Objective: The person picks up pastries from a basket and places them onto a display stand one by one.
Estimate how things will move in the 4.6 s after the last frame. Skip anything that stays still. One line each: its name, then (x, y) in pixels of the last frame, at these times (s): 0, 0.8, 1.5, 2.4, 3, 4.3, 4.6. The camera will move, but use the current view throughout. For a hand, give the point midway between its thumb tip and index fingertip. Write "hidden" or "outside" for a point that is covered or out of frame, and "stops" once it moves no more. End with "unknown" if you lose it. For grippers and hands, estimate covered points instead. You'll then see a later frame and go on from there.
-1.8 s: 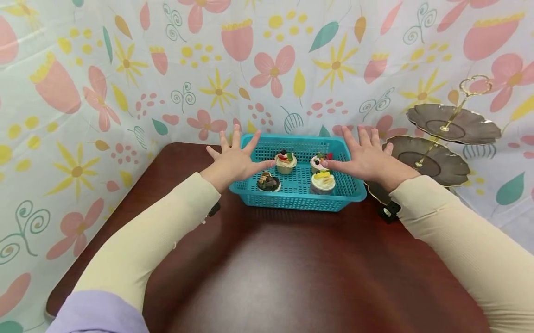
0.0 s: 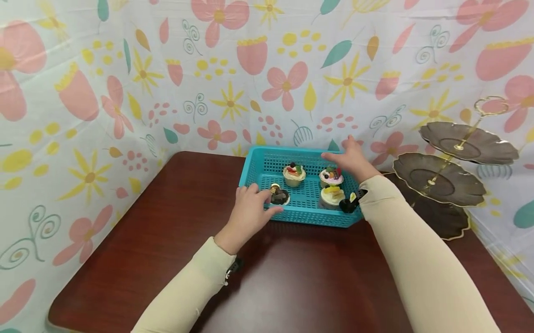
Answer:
pink-frosted fruit tart: (331, 179) (331, 179) (329, 176) (328, 177) (328, 173) (332, 157) (343, 151)
right hand: (345, 144) (342, 158) (336, 171) (336, 179) (336, 174) (340, 157) (351, 151)

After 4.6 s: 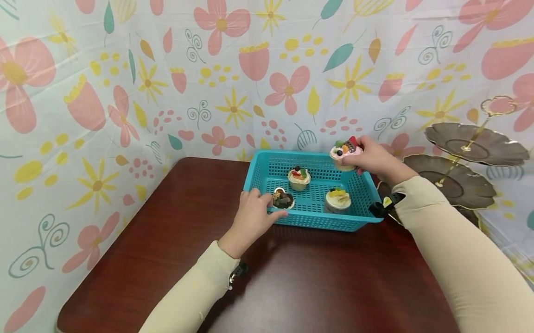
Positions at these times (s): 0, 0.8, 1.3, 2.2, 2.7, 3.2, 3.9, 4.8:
pink-frosted fruit tart: (346, 154) (409, 140) (461, 138) (476, 140) stops
right hand: (354, 154) (415, 142) (470, 140) (486, 143) (485, 143) (489, 140) (493, 116) (366, 167)

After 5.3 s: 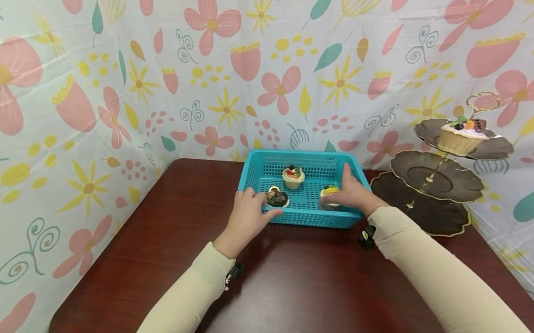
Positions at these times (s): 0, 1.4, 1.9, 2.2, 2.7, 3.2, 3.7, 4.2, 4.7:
cream cake with yellow topping: (330, 196) (336, 186) (358, 177) (383, 175) (421, 179) (443, 178) (451, 179) stops
right hand: (342, 179) (342, 184) (365, 173) (391, 170) (431, 174) (447, 174) (454, 173) (456, 176) (452, 177)

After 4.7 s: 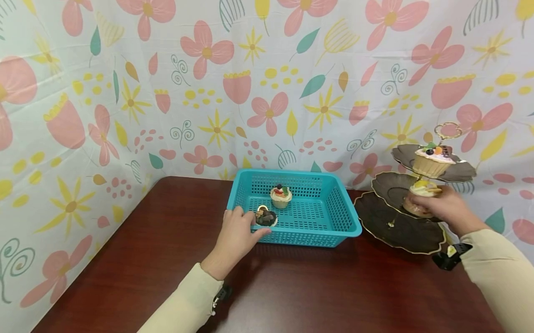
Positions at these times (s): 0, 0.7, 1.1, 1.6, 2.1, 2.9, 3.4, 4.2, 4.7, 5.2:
cream cake with yellow topping: (423, 197) (424, 199) (445, 197) stops
chocolate-topped cake: (266, 218) (266, 218) (266, 218) (266, 218) (266, 218) (266, 218) (266, 218) (268, 216) (283, 198) (321, 185)
right hand: (425, 194) (434, 188) (442, 194) (373, 212) (323, 209) (290, 212) (277, 215) (274, 218) (287, 199) (325, 182)

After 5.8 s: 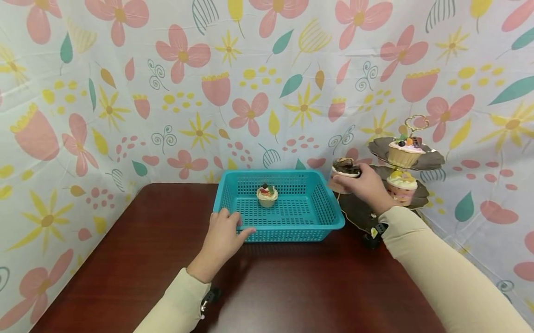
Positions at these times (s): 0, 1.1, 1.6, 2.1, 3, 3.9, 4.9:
chocolate-topped cake: (345, 176) (376, 184) (389, 186) stops
right hand: (351, 172) (384, 177) (396, 183) (397, 185) (398, 188) (338, 178) (289, 168)

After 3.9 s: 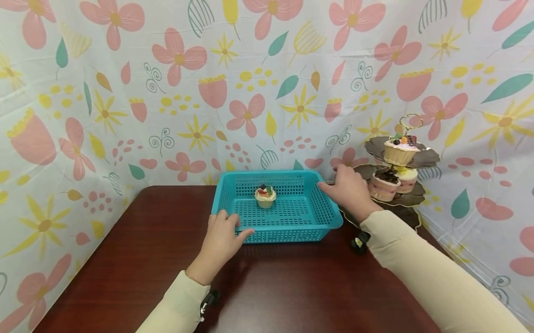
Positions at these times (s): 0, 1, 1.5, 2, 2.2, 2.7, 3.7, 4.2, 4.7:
small round berry tart: (265, 196) (265, 196) (265, 196) (264, 196) (263, 196) (265, 199) (276, 175) (304, 177) (342, 194)
right hand: (335, 178) (287, 169) (274, 180) (272, 192) (273, 195) (275, 195) (284, 176) (312, 176) (351, 191)

